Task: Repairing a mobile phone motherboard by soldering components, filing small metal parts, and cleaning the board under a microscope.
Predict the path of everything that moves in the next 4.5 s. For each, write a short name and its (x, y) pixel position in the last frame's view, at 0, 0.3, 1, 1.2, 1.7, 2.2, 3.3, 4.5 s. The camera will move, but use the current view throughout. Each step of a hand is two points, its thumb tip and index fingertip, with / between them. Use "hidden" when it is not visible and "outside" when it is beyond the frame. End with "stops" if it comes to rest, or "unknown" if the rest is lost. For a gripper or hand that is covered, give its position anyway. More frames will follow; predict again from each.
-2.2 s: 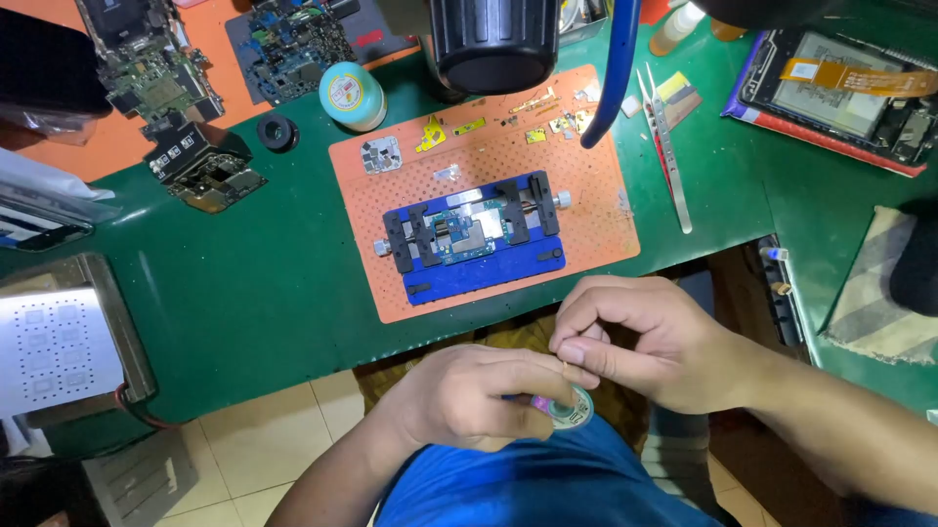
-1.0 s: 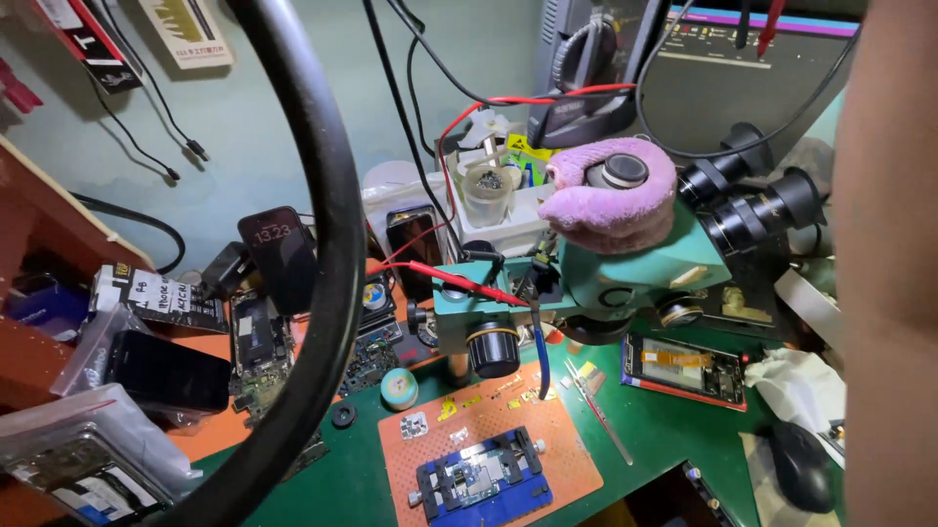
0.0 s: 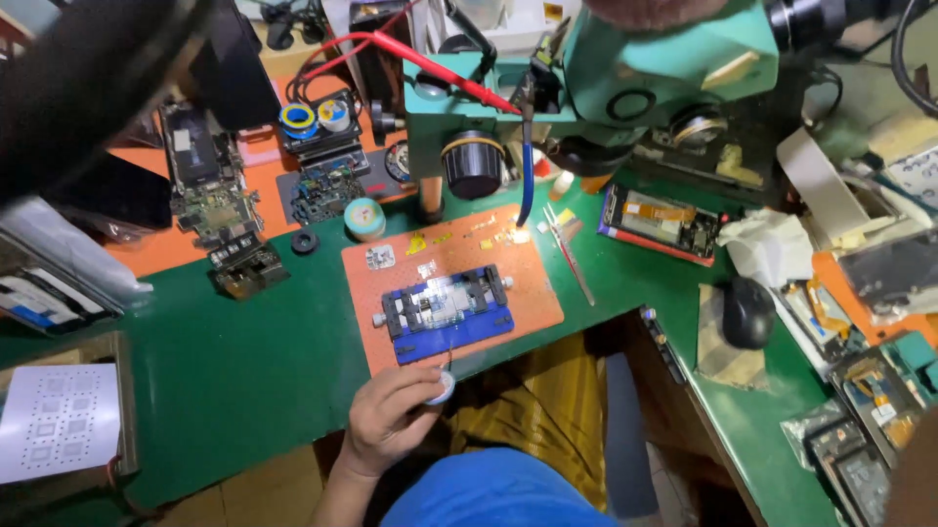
desoldering wick spool: (440, 386) (433, 379) (441, 365) (442, 366) (452, 361) (451, 362) (456, 344) (452, 340)
green-handled soldering iron: hidden (631, 342) (552, 321) (549, 317) (546, 322) (547, 316) (506, 334) (503, 331)
left hand: (441, 395)/(438, 385) (437, 383)/(440, 385) (442, 377)/(439, 364) (443, 376)/(438, 362) (449, 369)/(446, 358) (448, 369)/(447, 362) (453, 351)/(456, 349) (449, 347)/(452, 345)
right hand: (901, 354)/(901, 299) (608, 346)/(614, 307) (547, 326)/(536, 315) (543, 324)/(533, 314) (536, 323)/(532, 317) (538, 315)/(533, 312) (486, 339)/(484, 323) (478, 330)/(476, 324)

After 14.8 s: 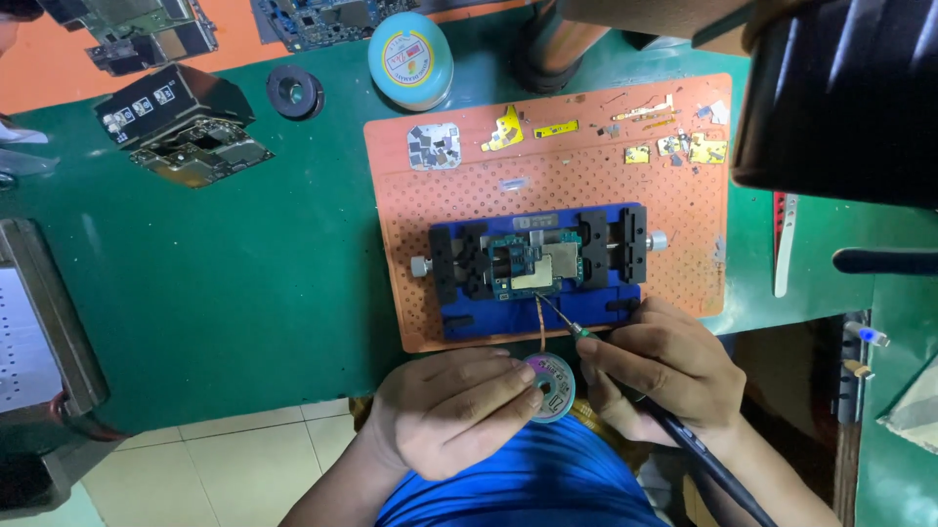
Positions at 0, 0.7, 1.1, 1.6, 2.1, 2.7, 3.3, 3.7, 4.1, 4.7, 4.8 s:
green-handled soldering iron: (638, 394) (636, 390) (639, 391) (645, 390) (650, 391) (650, 392) (649, 389) (661, 394) (659, 392) (645, 388) (645, 389)
right hand: (580, 363)/(582, 349) (579, 360)/(579, 348) (585, 356)/(585, 348) (590, 357)/(591, 347) (595, 356)/(598, 346) (595, 361)/(597, 347) (594, 357)/(595, 346) (607, 362)/(612, 353) (604, 362)/(608, 354) (591, 358)/(592, 348) (591, 357)/(593, 347)

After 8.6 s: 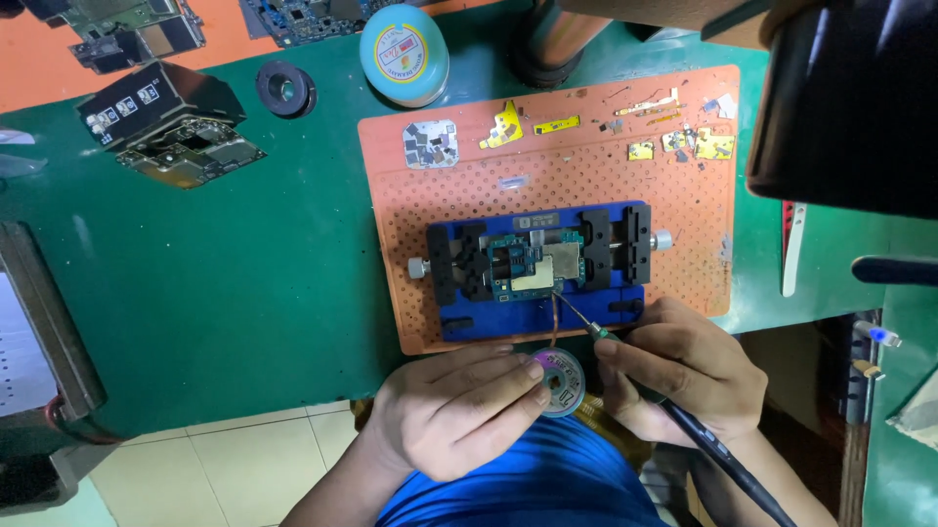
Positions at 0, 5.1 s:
desoldering wick spool: (555, 382) (224, 307)
left hand: (538, 407)/(547, 395) (235, 338)/(215, 331)

